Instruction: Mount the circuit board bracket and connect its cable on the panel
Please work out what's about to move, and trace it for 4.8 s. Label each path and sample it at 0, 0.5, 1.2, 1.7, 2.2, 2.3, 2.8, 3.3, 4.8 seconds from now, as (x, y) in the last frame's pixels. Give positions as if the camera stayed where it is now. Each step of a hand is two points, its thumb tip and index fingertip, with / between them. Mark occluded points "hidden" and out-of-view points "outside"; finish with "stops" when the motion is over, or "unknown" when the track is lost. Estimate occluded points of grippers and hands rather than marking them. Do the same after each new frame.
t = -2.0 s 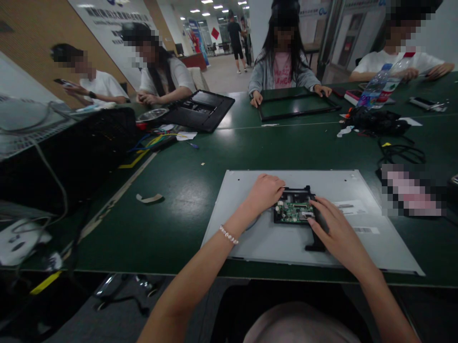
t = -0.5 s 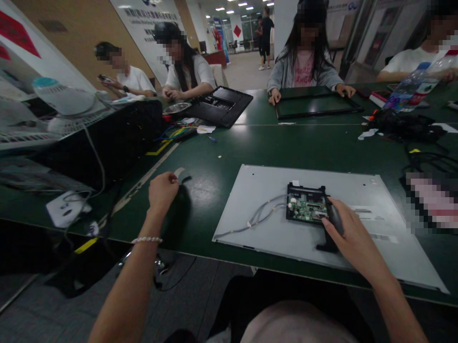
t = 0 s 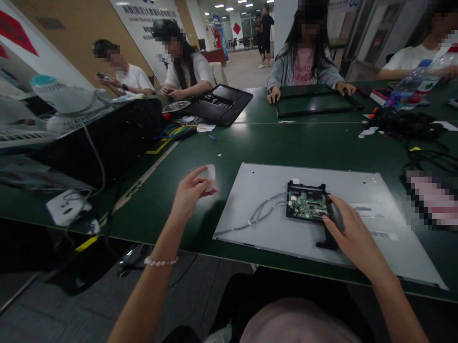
gray display panel: (319, 220) (319, 220) (319, 220) (319, 220) (319, 220) (319, 220) (319, 220) (319, 220) (314, 211)
long gray tape strip: (210, 175) (256, 196) (269, 209) (267, 199) (266, 198) (267, 199) (270, 199) (275, 198) (276, 193)
left hand: (213, 182)/(210, 168) (251, 199)/(257, 198) (265, 212)/(272, 206) (262, 217)/(262, 199) (260, 213)/(267, 197) (261, 213)/(267, 198) (266, 207)/(269, 199) (271, 204)/(271, 194) (253, 202)/(249, 190)
right hand: (326, 219)/(329, 198) (330, 218)/(332, 197) (282, 225)/(270, 216) (282, 213)/(274, 210) (276, 214)/(267, 212) (277, 215)/(268, 213) (272, 230)/(267, 216) (277, 245)/(272, 218) (404, 214)/(410, 205)

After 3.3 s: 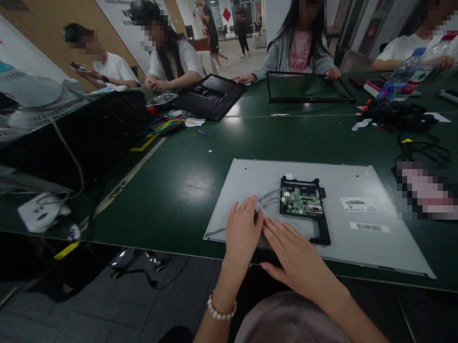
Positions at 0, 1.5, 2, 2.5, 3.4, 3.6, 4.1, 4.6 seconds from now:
gray display panel: (311, 213) (309, 210) (305, 208) (299, 207) (284, 204) (280, 203) (272, 201) (263, 198)
long gray tape strip: (260, 210) (247, 190) stops
left hand: (259, 211)/(259, 198) (238, 211)/(234, 195) (238, 212)/(233, 196) (236, 213)/(233, 198) (224, 210)/(220, 198) (221, 209)/(217, 198) (228, 210)/(218, 196) (240, 212)/(231, 197)
right hand: (266, 261)/(260, 228) (408, 219)/(412, 208) (406, 218)/(408, 204) unknown

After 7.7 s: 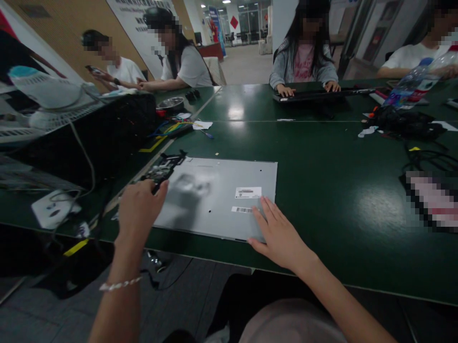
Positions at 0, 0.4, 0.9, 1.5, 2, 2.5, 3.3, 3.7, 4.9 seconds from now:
gray display panel: (208, 198) (208, 198) (208, 198) (208, 198) (208, 198) (208, 198) (208, 198) (224, 204) (232, 205)
black bracket with green circuit board: (162, 170) (199, 187) stops
long gray tape strip: (287, 196) (287, 196) (130, 175) (122, 186) stops
small white tape piece: hidden hidden hidden hidden (148, 158) (144, 165) (157, 177) (147, 176) (147, 176)
left hand: (167, 185)/(159, 189) (206, 206)/(198, 211) (155, 181)/(155, 179) (188, 159)/(186, 160) (149, 164)/(147, 167) (142, 167)/(143, 164) (155, 188)/(154, 178) (160, 181)/(155, 175) (162, 177)/(162, 174)
right hand: (250, 240)/(254, 209) (248, 239)/(252, 209) (250, 241)/(253, 210) (249, 240)/(251, 209) (247, 237)/(250, 207) (248, 239)/(249, 209) (272, 248)/(269, 217) (302, 217)/(301, 192) (338, 200)/(321, 188)

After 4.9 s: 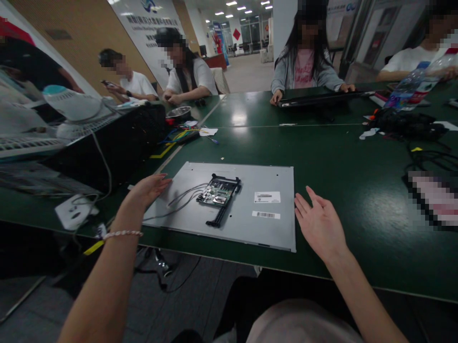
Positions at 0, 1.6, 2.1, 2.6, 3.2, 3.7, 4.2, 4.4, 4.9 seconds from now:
gray display panel: (226, 203) (252, 208) (266, 211) (277, 213) (286, 214) (292, 215) (291, 215) (296, 215) (296, 215)
black bracket with green circuit board: (219, 193) (219, 193) (219, 193) (219, 193) (219, 193) (219, 193) (219, 193) (219, 193) (276, 202)
left hand: (167, 178)/(167, 176) (188, 184)/(188, 178) (198, 186)/(198, 179) (206, 188)/(207, 180) (213, 188)/(215, 183) (216, 192)/(218, 184) (221, 195)/(221, 185) (224, 197)/(224, 186) (227, 197)/(225, 185)
right hand: (317, 196)/(307, 186) (348, 206)/(346, 190) unknown

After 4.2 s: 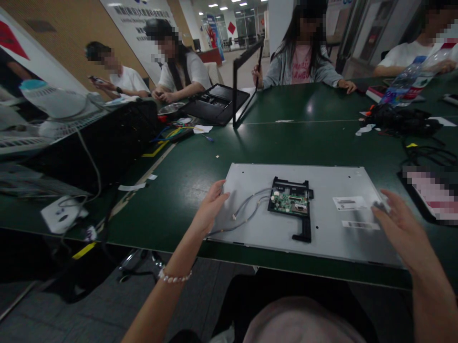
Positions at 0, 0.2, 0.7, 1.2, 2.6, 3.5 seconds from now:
black bracket with green circuit board: (290, 199) (290, 199) (294, 199) (297, 201) (299, 202) (297, 199)
left hand: (229, 194)/(228, 183) (232, 195)/(231, 184) (236, 196)/(232, 183) (239, 199)/(234, 185) (285, 217)/(285, 189) (162, 177)/(158, 182)

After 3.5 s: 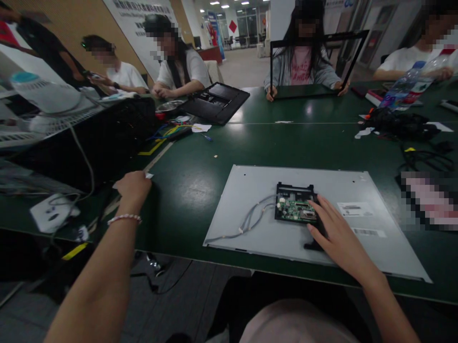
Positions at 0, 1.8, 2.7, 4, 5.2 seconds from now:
black bracket with green circuit board: (296, 206) (294, 204) (305, 203) stops
small white tape piece: (149, 175) hidden (298, 178) (295, 179) (290, 181)
right hand: (312, 226)/(310, 203) (308, 223)/(305, 203) (321, 222)/(317, 202) (320, 223)/(316, 203) (324, 222)/(321, 199)

